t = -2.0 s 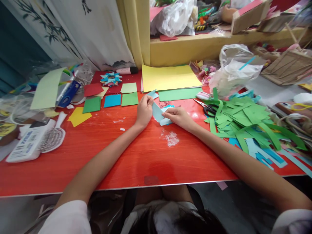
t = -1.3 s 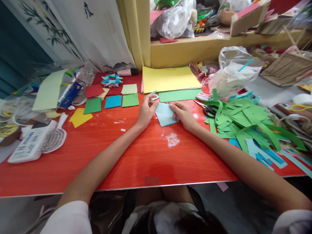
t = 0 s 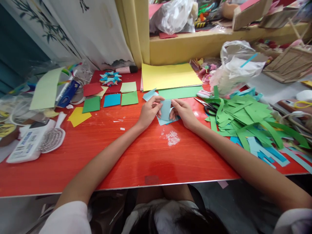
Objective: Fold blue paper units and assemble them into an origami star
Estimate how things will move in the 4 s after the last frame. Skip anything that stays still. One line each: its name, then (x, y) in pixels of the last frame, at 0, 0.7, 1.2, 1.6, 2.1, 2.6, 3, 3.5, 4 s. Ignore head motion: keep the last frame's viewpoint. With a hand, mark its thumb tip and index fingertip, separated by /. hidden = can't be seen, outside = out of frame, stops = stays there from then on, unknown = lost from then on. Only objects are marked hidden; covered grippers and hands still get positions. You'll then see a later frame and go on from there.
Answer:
light blue paper square: (166, 110) (165, 112) (165, 113) (167, 113) (168, 116) (168, 114) (169, 112) (171, 111) (172, 116)
left hand: (164, 104)/(164, 101) (164, 103)/(160, 106) (164, 103)/(160, 106) (165, 104)/(161, 106) (168, 106)/(162, 106) (164, 104)/(159, 102) (163, 101)/(161, 103) (167, 104)/(164, 110) (169, 108)/(165, 114)
right hand: (171, 100)/(170, 107) (168, 105)/(167, 108) (168, 105)/(168, 110) (168, 105)/(169, 109) (168, 106)/(169, 110) (169, 105)/(170, 109) (172, 104)/(171, 107) (172, 103)/(172, 107) (168, 105)/(168, 106)

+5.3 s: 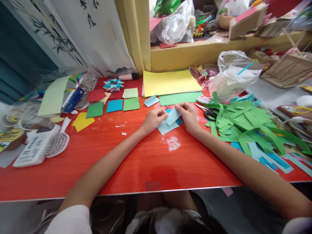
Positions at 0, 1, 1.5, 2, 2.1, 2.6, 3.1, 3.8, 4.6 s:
light blue paper square: (173, 116) (144, 98) stops
light blue paper square: (166, 127) (167, 126) (171, 124) (170, 124) (170, 124) (165, 117) (170, 118) (166, 112) (165, 110)
left hand: (168, 115)/(166, 118) (170, 119)/(170, 116) (175, 131)/(176, 116) (175, 132)/(177, 118) (175, 132)/(177, 118) (170, 116)/(170, 110) (171, 120)/(176, 110) (168, 114)/(167, 116) (166, 113)/(165, 105)
right hand: (175, 106)/(176, 109) (177, 104)/(179, 108) (176, 105)/(178, 108) (175, 105)/(177, 108) (175, 105)/(177, 108) (176, 104)/(176, 108) (173, 104)/(173, 114) (174, 104)/(168, 111) (170, 109)/(170, 110)

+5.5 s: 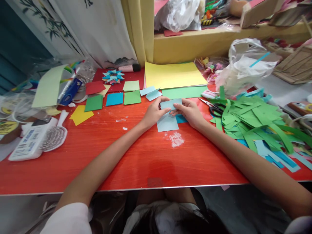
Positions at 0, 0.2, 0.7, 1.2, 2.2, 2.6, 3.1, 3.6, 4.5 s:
light blue paper square: (171, 105) (171, 105) (171, 105) (168, 115) (173, 116) (171, 117) (165, 113) (156, 108) (149, 102)
left hand: (170, 109)/(170, 101) (170, 109)/(170, 101) (170, 110)/(170, 102) (170, 108)/(170, 108) (170, 107)/(167, 109) (170, 107)/(167, 109) (163, 101)/(160, 105) (148, 96)/(146, 93) (165, 108)/(165, 102)
right hand: (173, 105)/(173, 105) (173, 105)/(174, 105) (173, 105)/(174, 106) (168, 111)/(171, 113) (173, 106)/(176, 110) (171, 109)/(174, 113) (168, 111)/(172, 115) (173, 108)/(177, 111) (176, 103)/(178, 107)

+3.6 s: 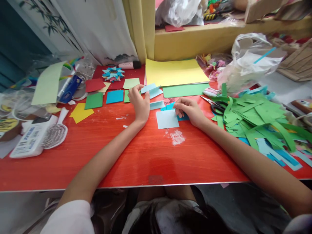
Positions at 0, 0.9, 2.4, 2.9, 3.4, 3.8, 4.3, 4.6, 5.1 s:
light blue folded paper: (156, 92) (156, 92) (156, 92) (156, 92) (154, 92) (157, 89) (162, 88) (162, 83) (164, 82)
light blue paper square: (157, 105) (149, 100) (153, 100) (153, 100) (153, 100) (153, 100) (149, 91) (147, 87) (150, 88)
light blue paper square: (168, 120) (168, 120) (169, 123) (169, 123) (169, 128) stops
left hand: (148, 94)/(147, 90) (166, 106)/(166, 100) (175, 119)/(169, 115) (175, 117)/(170, 112) (150, 95)/(148, 95) (155, 90)/(154, 86) (156, 88)/(156, 89) (148, 91)/(150, 84) (147, 93)/(150, 88)
right hand: (174, 105)/(178, 109) (177, 101)/(179, 104) (175, 103)/(176, 106) (174, 104)/(175, 107) (175, 102)/(176, 105) (174, 102)/(175, 105) (166, 93)/(166, 94) (165, 82)/(164, 85) (168, 78)/(168, 83)

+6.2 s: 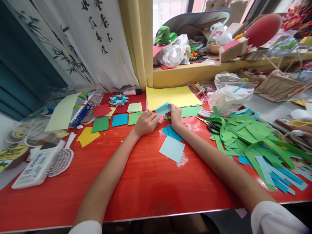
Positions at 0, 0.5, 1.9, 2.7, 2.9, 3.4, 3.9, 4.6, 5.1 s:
light blue paper square: (160, 120) (163, 114) (155, 109) (155, 112) stops
light blue paper square: (172, 149) (172, 149) (172, 149) (172, 149) (175, 150) (167, 134) (156, 127) (162, 128) (166, 128)
left hand: (156, 120)/(158, 120) (159, 114)/(159, 112) (152, 112)/(151, 107) (175, 130)/(174, 126) (170, 156)/(173, 140) (167, 136)/(163, 129) (154, 126)/(150, 123) (155, 132)/(159, 122) (160, 139)/(169, 131)
right hand: (171, 103)/(169, 111) (165, 105)/(167, 113) (156, 113)/(156, 101) (171, 101)/(168, 101) (175, 98)/(173, 98) (167, 116)/(164, 117) (163, 131)/(163, 134) (167, 128)/(164, 129) (171, 125)/(168, 127)

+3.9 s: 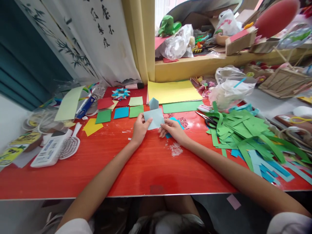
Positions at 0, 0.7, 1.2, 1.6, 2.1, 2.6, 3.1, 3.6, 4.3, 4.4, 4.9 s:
light blue paper square: (154, 119) (160, 121) (164, 120) (163, 122) (159, 128) (159, 128) (159, 129) (159, 131) (163, 127) (164, 126) (157, 130)
left hand: (152, 118)/(149, 116) (153, 124)/(157, 115) (158, 131)/(166, 123) (161, 133)/(166, 126) (159, 122)/(160, 117) (159, 123)/(160, 118) (158, 123)/(159, 119) (158, 122)/(156, 125) (162, 127)/(159, 132) (162, 128)/(159, 132) (159, 123)/(157, 126)
right hand: (160, 123)/(160, 126) (164, 121)/(161, 121) (168, 118)/(166, 120) (166, 120)/(165, 122) (163, 123)/(161, 124) (162, 123)/(160, 123) (162, 124)/(160, 125) (163, 124)/(162, 126) (168, 120)/(167, 123) (168, 120)/(168, 122) (162, 123)/(164, 126)

